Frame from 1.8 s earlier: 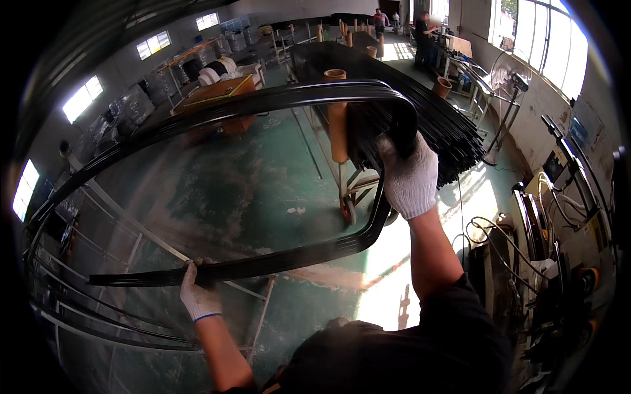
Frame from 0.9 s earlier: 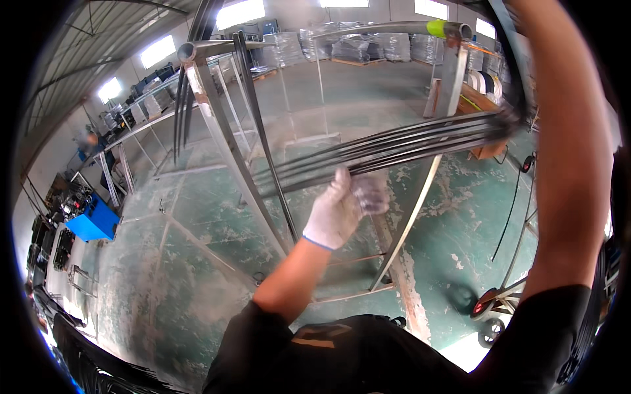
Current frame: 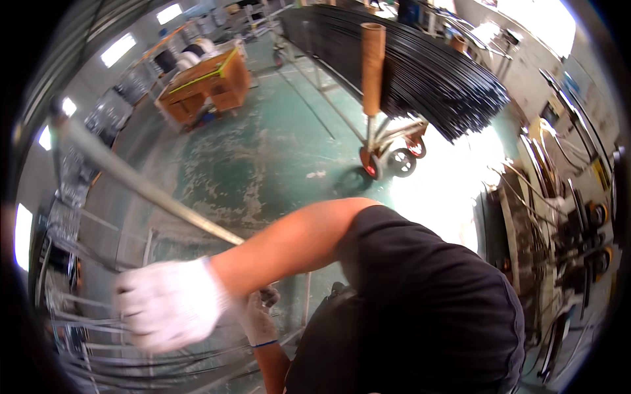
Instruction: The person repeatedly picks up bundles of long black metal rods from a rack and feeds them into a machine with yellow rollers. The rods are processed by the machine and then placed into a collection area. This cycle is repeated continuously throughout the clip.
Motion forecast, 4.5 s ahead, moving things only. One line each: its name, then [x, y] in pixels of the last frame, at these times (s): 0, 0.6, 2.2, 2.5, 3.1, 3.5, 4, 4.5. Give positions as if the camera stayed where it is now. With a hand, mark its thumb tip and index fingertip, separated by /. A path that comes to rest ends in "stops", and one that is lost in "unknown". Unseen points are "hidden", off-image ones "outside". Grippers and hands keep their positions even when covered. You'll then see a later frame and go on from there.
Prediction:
bundle of black metal rods: hidden hidden [447, 67] [476, 117] [552, 175] [567, 200] [578, 212] [580, 230]
left hand: [252, 286]/[255, 284] [370, 179]/[370, 180] [431, 51]/[439, 57] [484, 98]/[488, 102] [553, 101]/[557, 107] [565, 142]/[567, 146] [559, 130]/[561, 133] [552, 129]/[553, 133]
right hand: [160, 331]/[156, 319] [423, 78]/[437, 78] [544, 168]/[552, 173] [561, 282]/[561, 288] [536, 336]/[537, 340] [566, 280]/[567, 277] [578, 271]/[579, 272] [588, 264]/[587, 268]

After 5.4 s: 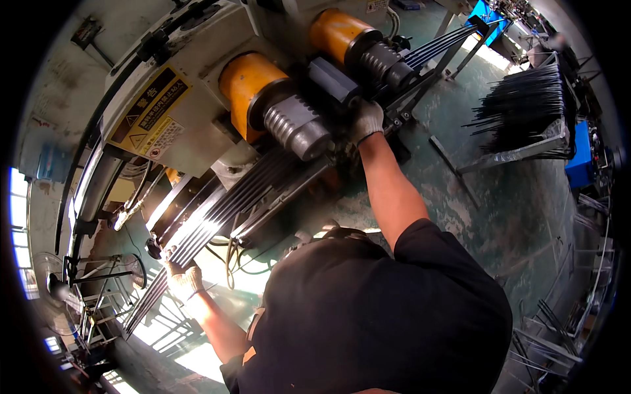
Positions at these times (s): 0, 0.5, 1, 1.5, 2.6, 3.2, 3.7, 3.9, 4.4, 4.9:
bundle of black metal rods: [335, 126] [342, 125] [342, 128] [223, 212] [131, 300] [163, 258] [195, 231] [246, 175] [335, 116] [335, 116]
left hand: [164, 256]/[166, 249] [165, 264]/[169, 252] [194, 232]/[198, 223] [152, 295]/[150, 284] [133, 327]/[133, 319] [132, 317]/[131, 309] [122, 327]/[126, 313] [138, 339]/[142, 325] [258, 265]/[257, 262] [253, 256]/[249, 248]
right hand: [356, 95]/[352, 97] [382, 115]/[373, 109] [379, 131]/[370, 125] [397, 167]/[391, 156] [354, 218]/[356, 223] [354, 224]/[355, 227] [348, 231]/[354, 236] [344, 218]/[351, 217] [360, 177]/[363, 177] [378, 222]/[384, 224]

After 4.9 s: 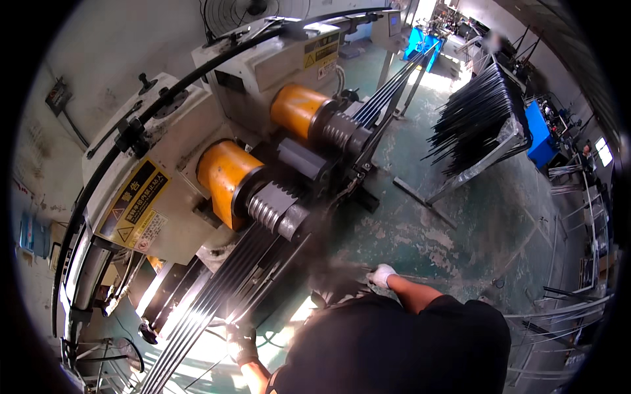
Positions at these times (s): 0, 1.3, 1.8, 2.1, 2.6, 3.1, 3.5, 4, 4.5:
bundle of black metal rods: [308, 187] [313, 193] [322, 198] [326, 197] [328, 198] [326, 197] [328, 197] [322, 188] [326, 186]
left hand: [251, 332]/[246, 325] [72, 324]/[74, 304] [91, 134]/[74, 124] [182, 60]/[164, 53] [186, 63]/[166, 55] [182, 65]/[164, 53] [182, 68]/[161, 60] [149, 89]/[128, 87] [133, 114]/[115, 114]
right hand: [365, 274]/[371, 274] [308, 154]/[307, 155] [311, 154]/[312, 150] [311, 156]/[309, 154] [309, 157]/[306, 155] [308, 158]/[306, 156] [309, 158]/[307, 155] [312, 167]/[310, 163] [304, 174]/[303, 169]

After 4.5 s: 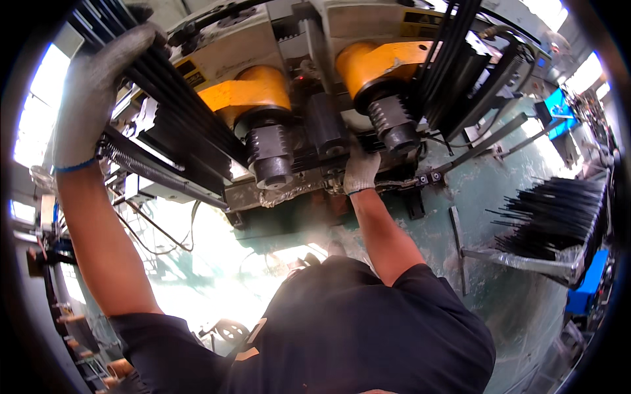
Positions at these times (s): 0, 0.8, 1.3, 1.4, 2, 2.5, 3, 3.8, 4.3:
bundle of black metal rods: [333, 158] [332, 166] [354, 328] [356, 354] outside hidden hidden hidden hidden
left hand: [141, 34]/[146, 25] [155, 46]/[155, 24] outside outside outside outside unknown
right hand: [346, 137]/[348, 131] [350, 134]/[348, 131] [368, 222]/[367, 209] [374, 225]/[366, 217] outside/[272, 391] unknown

